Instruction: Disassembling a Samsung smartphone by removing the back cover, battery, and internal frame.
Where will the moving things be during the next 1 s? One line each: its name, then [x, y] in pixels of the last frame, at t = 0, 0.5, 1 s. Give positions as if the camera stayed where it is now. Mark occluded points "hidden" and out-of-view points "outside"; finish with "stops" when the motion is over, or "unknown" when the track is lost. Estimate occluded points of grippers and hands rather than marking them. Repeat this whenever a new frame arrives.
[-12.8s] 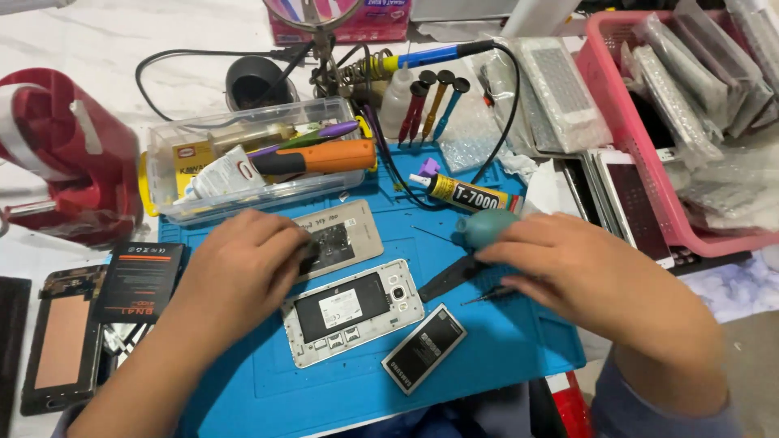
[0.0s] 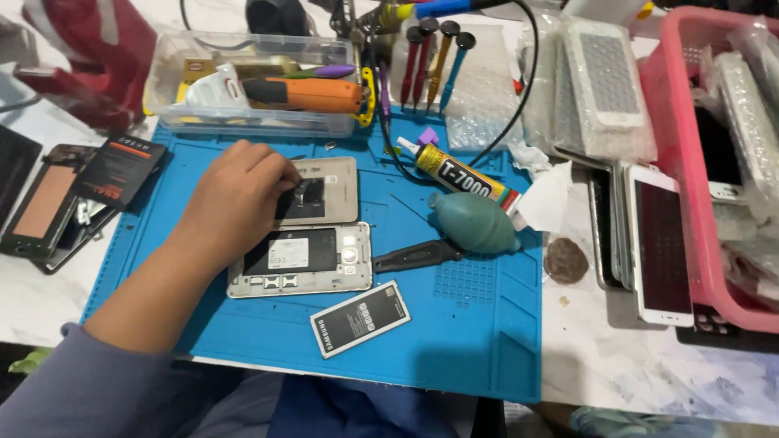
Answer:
gold phone back cover: [314, 192] [305, 200] [296, 202]

